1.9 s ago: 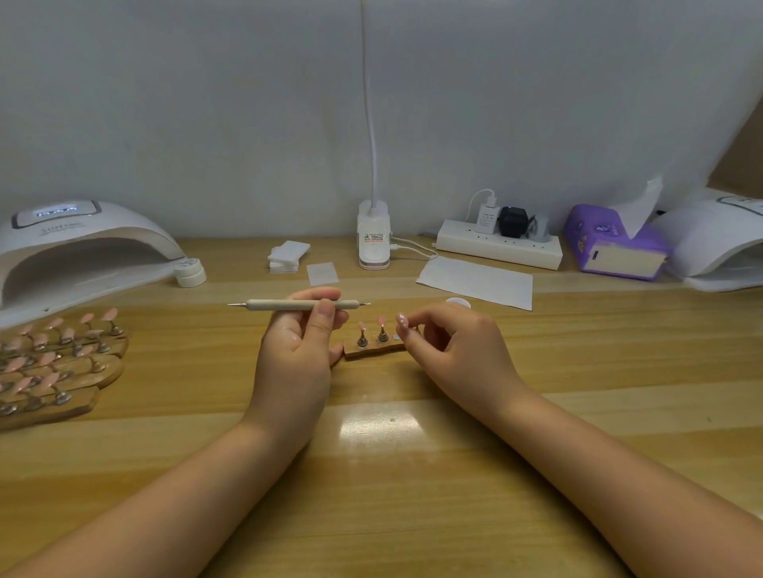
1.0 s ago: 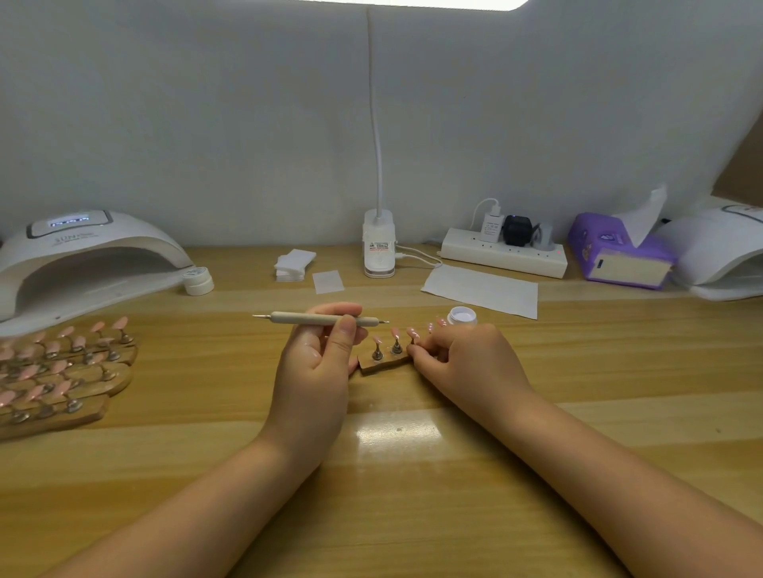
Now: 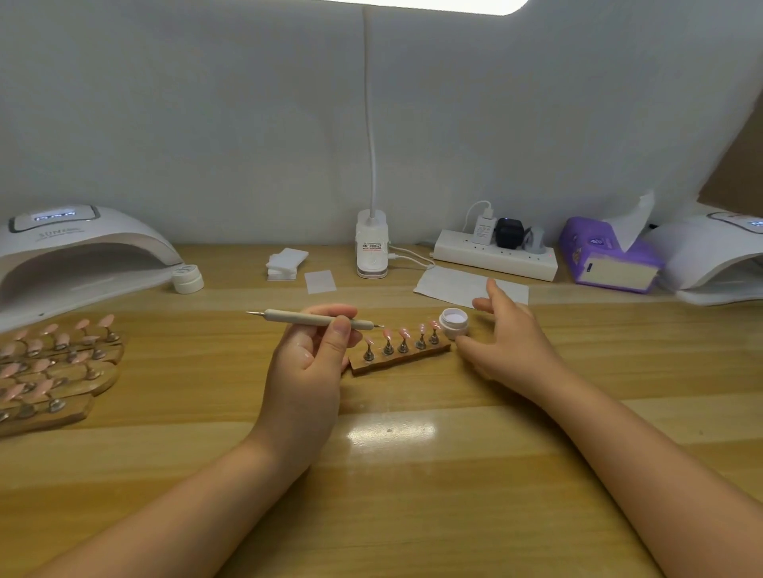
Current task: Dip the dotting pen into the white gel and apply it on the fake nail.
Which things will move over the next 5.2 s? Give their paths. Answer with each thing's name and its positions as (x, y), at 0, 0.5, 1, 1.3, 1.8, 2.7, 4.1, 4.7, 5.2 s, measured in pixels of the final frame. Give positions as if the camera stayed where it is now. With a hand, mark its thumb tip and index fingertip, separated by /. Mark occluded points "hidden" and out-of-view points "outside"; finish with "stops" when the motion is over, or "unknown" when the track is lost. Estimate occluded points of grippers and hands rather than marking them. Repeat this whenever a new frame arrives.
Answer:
beige dotting pen: (316, 319) (315, 318) (318, 288) (320, 288) (318, 285) (325, 288) (319, 285) (311, 277) (304, 272)
open white gel jar: (453, 322) (469, 309) (403, 316) (400, 318) (396, 315) (390, 321) stops
left hand: (340, 316)/(357, 308) (340, 313)/(356, 306) (359, 288)/(371, 279) (359, 286)/(368, 280) (355, 285)/(367, 282) (359, 290)/(368, 285) (354, 288)/(366, 287) (343, 280)/(360, 281) (337, 267)/(351, 280)
right hand: (453, 335)/(484, 276) (456, 312)/(493, 262) (394, 343)/(416, 263) (387, 342)/(413, 267) (381, 342)/(413, 267) (378, 347)/(409, 269) (372, 351)/(405, 274) stops

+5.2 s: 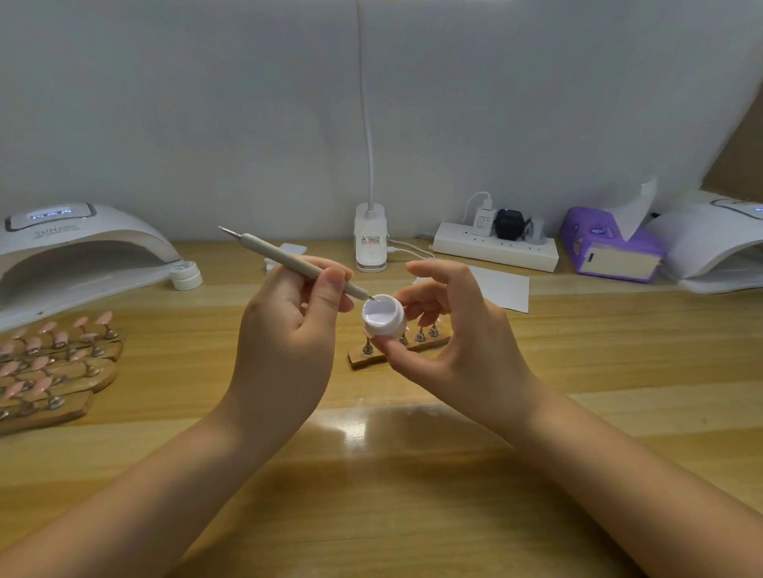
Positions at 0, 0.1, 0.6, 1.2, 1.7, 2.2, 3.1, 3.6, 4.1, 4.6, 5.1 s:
beige dotting pen: (299, 265) (295, 267) (288, 272) (289, 279) (280, 277) (288, 277) (288, 281) (288, 283) (297, 277) (286, 279) (293, 303)
open white gel jar: (383, 316) (383, 314) (387, 310) (390, 305) (388, 307) (387, 308) (388, 306) (392, 302) (414, 287) (467, 290) (465, 312)
left hand: (332, 259)/(347, 272) (320, 259)/(342, 272) (304, 263)/(332, 272) (307, 278)/(334, 277) (301, 275)/(328, 276) (308, 268)/(333, 274) (305, 269)/(329, 278) (301, 278)/(329, 276) (309, 261)/(335, 283) (304, 258)/(321, 283) (311, 288)/(324, 303)
right hand: (370, 344)/(402, 265) (370, 342)/(405, 264) (372, 338)/(410, 262) (379, 331)/(416, 259) (377, 333)/(412, 262) (375, 332)/(412, 261) (379, 330)/(415, 261) (382, 327)/(421, 258) (400, 309)/(445, 247) (454, 292)/(498, 257) (467, 306)/(485, 273)

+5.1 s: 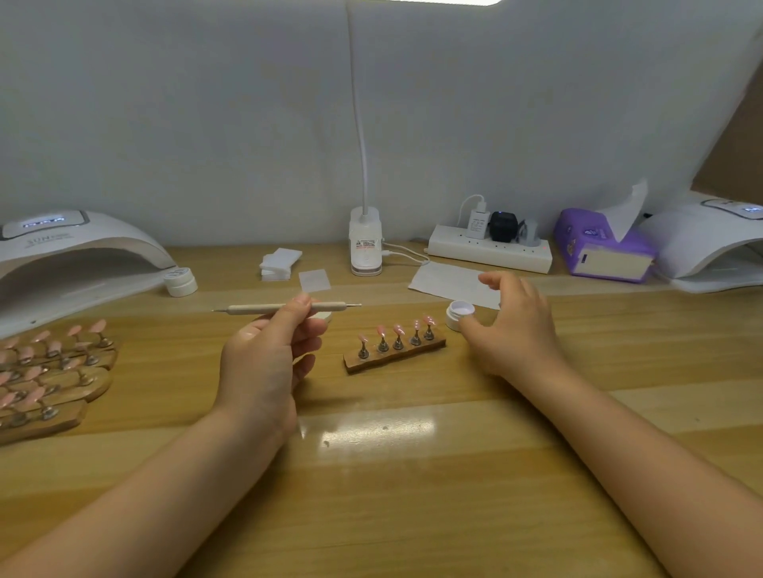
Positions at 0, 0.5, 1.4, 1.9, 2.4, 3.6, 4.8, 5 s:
beige dotting pen: (287, 309) (301, 316) (313, 323) (293, 321) (290, 299) (307, 321) stops
wooden nail holder strip: (395, 352) (395, 352) (377, 365) (373, 353) stops
pink fake nail on metal stand: (383, 338) (383, 338) (391, 344) (396, 330) (392, 322) (385, 328) stops
left hand: (306, 293)/(318, 308) (315, 302)/(329, 312) (329, 310)/(347, 316) (307, 310)/(325, 311) (310, 291)/(327, 291) (338, 316)/(348, 305) (342, 321)/(354, 309) (342, 321)/(354, 311)
right hand: (462, 308)/(480, 276) (386, 351)/(386, 347) (392, 340)/(394, 343) (396, 337)/(393, 340) (389, 329)/(389, 327) (382, 338)/(378, 337) stops

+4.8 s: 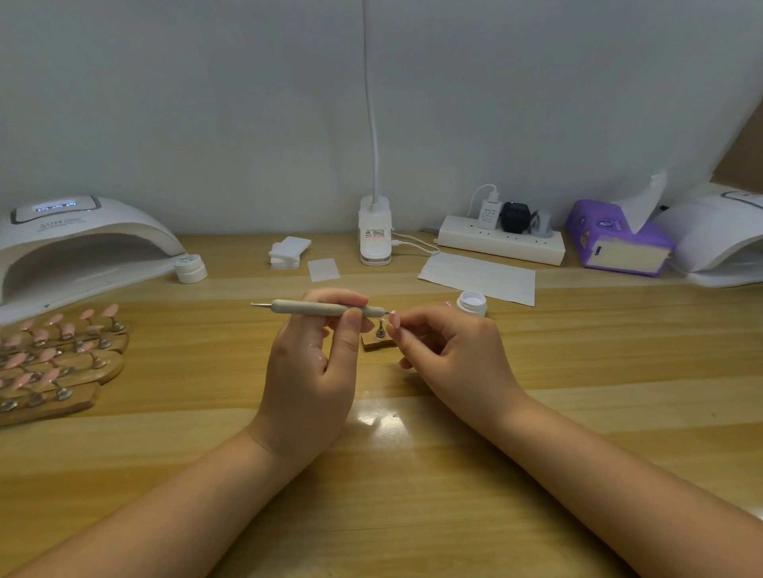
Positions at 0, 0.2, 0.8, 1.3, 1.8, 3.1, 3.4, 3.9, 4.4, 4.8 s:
pink fake nail on metal stand: (393, 318) (394, 318) (395, 316) (397, 312) (396, 313) (404, 305) stops
right hand: (394, 330)/(386, 321) (394, 330)/(386, 322) (392, 326)/(385, 322) (394, 321)/(387, 317) (394, 321)/(387, 317) (402, 314)/(396, 309) (401, 315)/(394, 309) (400, 317)/(393, 314) (402, 316)/(395, 310) (402, 320)/(395, 308)

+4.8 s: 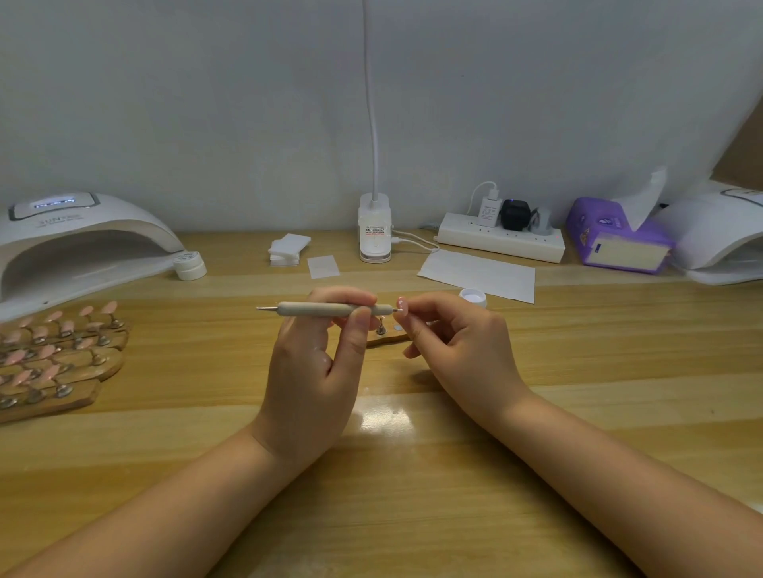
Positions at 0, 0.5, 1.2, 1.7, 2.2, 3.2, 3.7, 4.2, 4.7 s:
beige dotting pen: (330, 310) (319, 302) (323, 297) (320, 297) (318, 295) (318, 295) (326, 274) (316, 267) (329, 274)
open white gel jar: (473, 298) (473, 298) (473, 298) (473, 298) (473, 298) (476, 304) (435, 267) (398, 298) (393, 302)
wooden nail holder strip: (390, 337) (390, 337) (388, 339) (390, 343) (419, 330) stops
pink fake nail on metal stand: (402, 305) (407, 300) (400, 321) (406, 324) (405, 326) (405, 326) (405, 326) hidden hidden
left hand: (362, 305)/(371, 293) (349, 290)/(359, 270) (345, 295)/(358, 284) (343, 293)/(354, 290) (337, 291)/(356, 298) (337, 290)/(354, 296) (359, 277)/(371, 273) (352, 266)/(361, 267) (360, 276)/(369, 275)
right hand: (402, 317)/(395, 305) (402, 314)/(400, 303) (399, 323)/(393, 323) (400, 324)/(398, 327) (495, 286)/(497, 273) (465, 313)/(485, 295) (423, 293)/(447, 262) (391, 326)/(410, 301) (379, 331)/(403, 304)

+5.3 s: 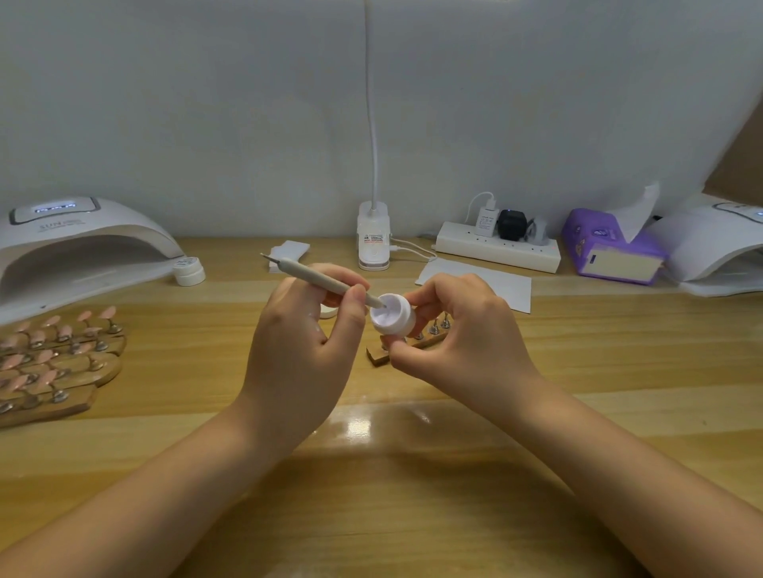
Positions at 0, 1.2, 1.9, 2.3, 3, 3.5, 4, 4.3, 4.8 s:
beige dotting pen: (325, 282) (308, 278) (291, 210) (323, 236) (307, 224) (292, 229) (289, 240) (293, 245) (298, 250)
open white gel jar: (392, 315) (396, 303) (395, 302) (390, 307) (388, 309) (384, 313) (478, 282) (485, 310) hidden
left hand: (359, 285)/(367, 285) (319, 256)/(347, 284) (330, 212)/(347, 226) (357, 242)/(364, 251) (342, 220)/(355, 243) (310, 205)/(326, 246) (302, 215)/(321, 257) (310, 220)/(332, 263) (310, 229)/(328, 264)
right hand: (379, 342)/(401, 311) (377, 331)/(408, 305) (377, 331)/(405, 300) (373, 333)/(402, 305) (368, 335)/(402, 316) (362, 338)/(401, 321) (464, 291)/(484, 281) (477, 314)/(489, 305) (445, 283)/(465, 314)

